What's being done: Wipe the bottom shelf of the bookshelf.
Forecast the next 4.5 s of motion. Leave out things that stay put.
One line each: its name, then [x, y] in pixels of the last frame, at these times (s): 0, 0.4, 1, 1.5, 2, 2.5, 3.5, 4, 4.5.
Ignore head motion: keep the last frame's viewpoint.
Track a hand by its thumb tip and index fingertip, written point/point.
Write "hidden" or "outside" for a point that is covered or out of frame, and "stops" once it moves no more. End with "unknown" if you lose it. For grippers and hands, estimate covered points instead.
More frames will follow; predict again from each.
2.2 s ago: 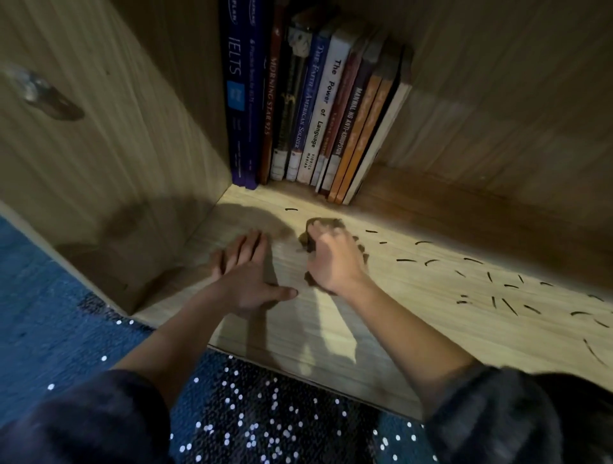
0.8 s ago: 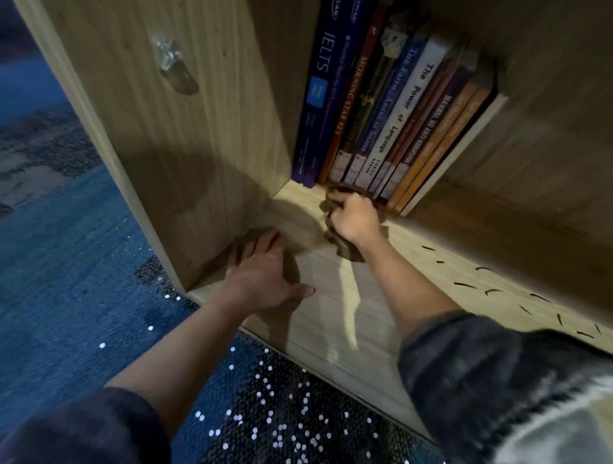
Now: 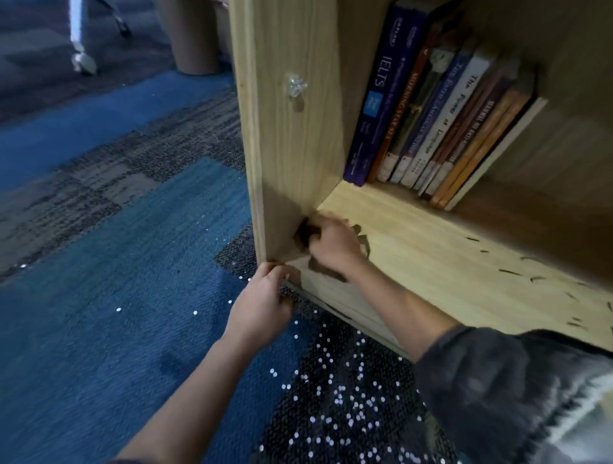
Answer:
brown cleaning cloth: [324, 244] [375, 310] [506, 344] [498, 350] [504, 368] [521, 380] [473, 259] [472, 274] [460, 265]
left hand: [284, 293]/[294, 264] [282, 302]/[292, 292] [386, 328]/[386, 299] [426, 326]/[418, 297] [559, 401]/[530, 336] [561, 401]/[576, 373] [480, 259]/[502, 249] [472, 272]/[502, 264] [459, 259]/[489, 250]
right hand: [317, 234]/[309, 227] [382, 304]/[353, 289] [500, 341]/[486, 308] [501, 348]/[488, 311] [593, 390]/[587, 358] [594, 388]/[586, 358] [538, 347]/[526, 314] [535, 346]/[524, 317] [533, 344]/[522, 315]

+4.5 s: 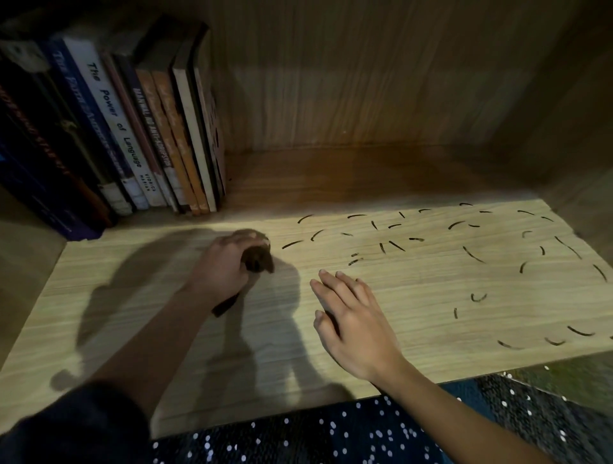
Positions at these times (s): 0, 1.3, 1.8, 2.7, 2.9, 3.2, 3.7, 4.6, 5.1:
brown cleaning cloth: [245, 262] [270, 272] [260, 253] [329, 294] [333, 284] [335, 288] [333, 272] [336, 267] [347, 278]
left hand: [239, 258]/[263, 231] [272, 271]/[293, 241] [264, 252]/[276, 223] [323, 295]/[353, 269] [329, 283]/[356, 255] [329, 290]/[361, 270] [329, 271]/[354, 250] [334, 265]/[351, 238] [342, 278]/[368, 254]
right hand: [319, 311]/[310, 280] [322, 309]/[313, 281] [320, 305]/[312, 275] [381, 311]/[384, 275] [384, 314]/[384, 278] [384, 311]/[383, 277] [385, 310]/[383, 276] [384, 311]/[384, 276] [390, 313]/[386, 277]

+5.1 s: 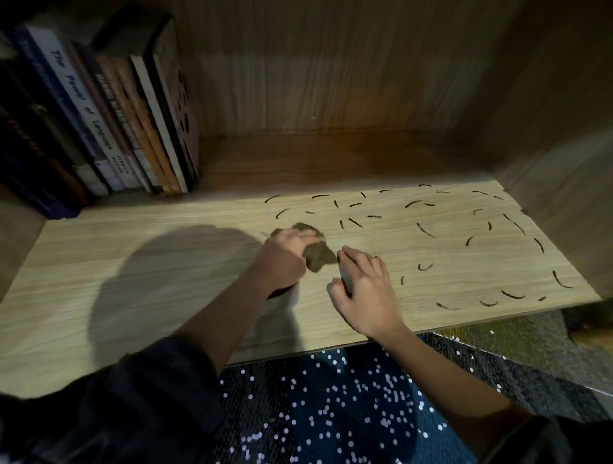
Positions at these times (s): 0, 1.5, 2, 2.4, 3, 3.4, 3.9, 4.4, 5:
brown cleaning cloth: [305, 251] [290, 232] [285, 227] [288, 225] [269, 205] [262, 209] [332, 262] [316, 278] [326, 268]
left hand: [299, 251]/[324, 229] [282, 232]/[307, 208] [281, 227]/[301, 204] [283, 228]/[307, 207] [268, 200]/[274, 185] [264, 205]/[274, 185] [351, 262]/[356, 232] [280, 274]/[288, 248] [270, 285]/[275, 249]
right hand: [337, 278]/[340, 249] [333, 263]/[329, 249] [332, 263]/[327, 250] [335, 262]/[328, 248] [333, 262]/[327, 248] [333, 261]/[327, 248] [386, 246]/[372, 229] [308, 251]/[315, 236] [313, 251]/[318, 221]

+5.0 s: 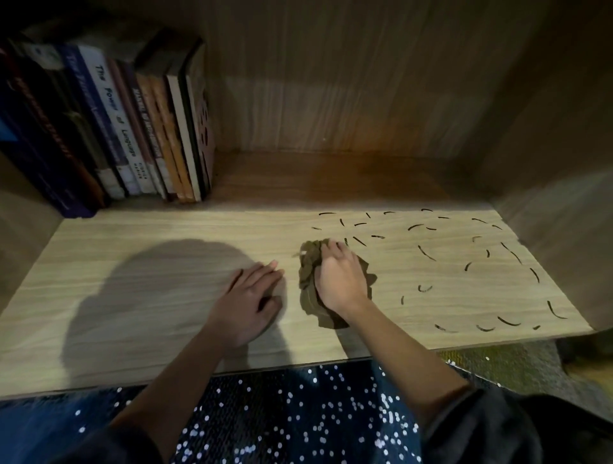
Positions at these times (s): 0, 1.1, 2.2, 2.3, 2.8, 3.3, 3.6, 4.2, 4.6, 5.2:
brown cleaning cloth: [330, 283] [314, 309] [399, 349] [415, 355] [428, 341] [462, 342] [451, 343] [425, 326] [426, 313] [443, 305]
left hand: [278, 296]/[283, 262] [280, 294]/[281, 268] [373, 330]/[381, 293] [376, 328]/[379, 292] [390, 324]/[372, 282] [392, 325]/[377, 300] [392, 339]/[371, 291] [392, 342]/[372, 277] [392, 341]/[370, 277] [414, 339]/[393, 274]
right hand: [319, 266]/[325, 237] [308, 301]/[294, 269] [403, 382]/[391, 340] [416, 371]/[407, 334] [423, 376]/[411, 332] [456, 356]/[441, 313] [453, 358]/[435, 316] [421, 337]/[403, 302] [412, 320]/[401, 289] [432, 304]/[432, 283]

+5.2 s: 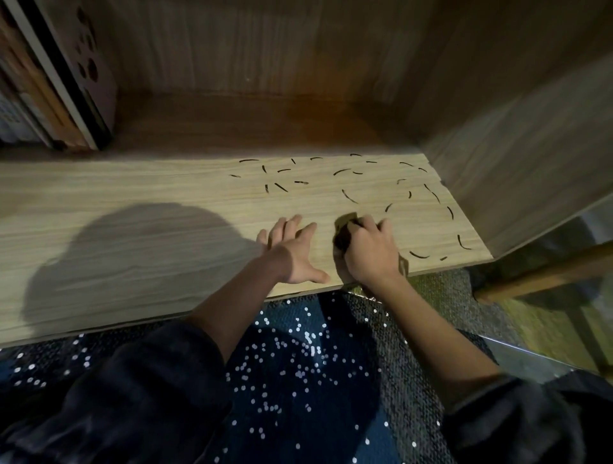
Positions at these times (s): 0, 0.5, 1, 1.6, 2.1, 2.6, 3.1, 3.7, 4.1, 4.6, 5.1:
brown cleaning cloth: [360, 245] [342, 262] [409, 279] [412, 276] [401, 276] [453, 275] [435, 271] [466, 259] [460, 254] [425, 267] [388, 245]
left hand: [330, 278]/[314, 218] [327, 278]/[313, 220] [352, 278]/[346, 225] [365, 271]/[359, 230] [366, 273]/[359, 231] [401, 269]/[395, 230] [412, 266]/[410, 230] [410, 267]/[409, 229] [409, 270]/[409, 231] [384, 255]/[389, 216] [328, 274]/[317, 214]
right hand: [348, 243]/[351, 225] [332, 273]/[327, 240] [415, 287]/[404, 251] [417, 292]/[406, 255] [402, 283]/[398, 248] [458, 283]/[453, 249] [433, 279]/[428, 249] [462, 242]/[465, 236] [446, 241]/[446, 234] [423, 259]/[418, 237] [390, 246]/[385, 226]

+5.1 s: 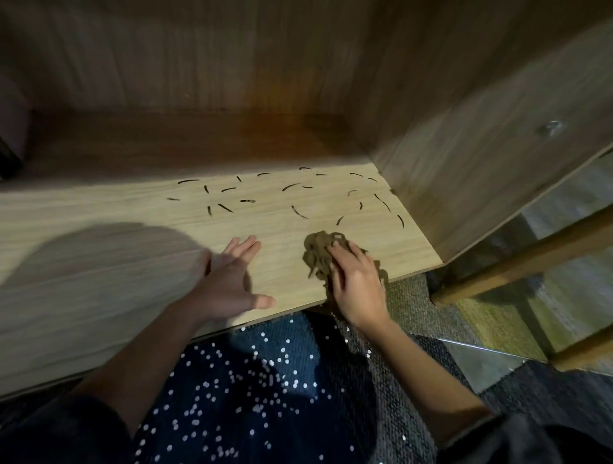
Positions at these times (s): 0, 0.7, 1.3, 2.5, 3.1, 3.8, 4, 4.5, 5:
brown cleaning cloth: [337, 262] [352, 263] [350, 234] [308, 234] [310, 216] [368, 248] [370, 217] [363, 213] [357, 225]
left hand: [276, 300]/[262, 237] [282, 283]/[268, 232] [305, 271]/[280, 218] [305, 273]/[272, 219] [304, 271]/[271, 218] [346, 259]/[322, 202] [343, 265]/[319, 205] stops
right hand: [339, 264]/[333, 242] [352, 266]/[343, 244] [339, 227]/[336, 209] [298, 234]/[282, 212] [297, 216]/[288, 192] [360, 246]/[353, 221] [354, 210]/[357, 188] [354, 204]/[349, 184] [350, 220]/[343, 199]

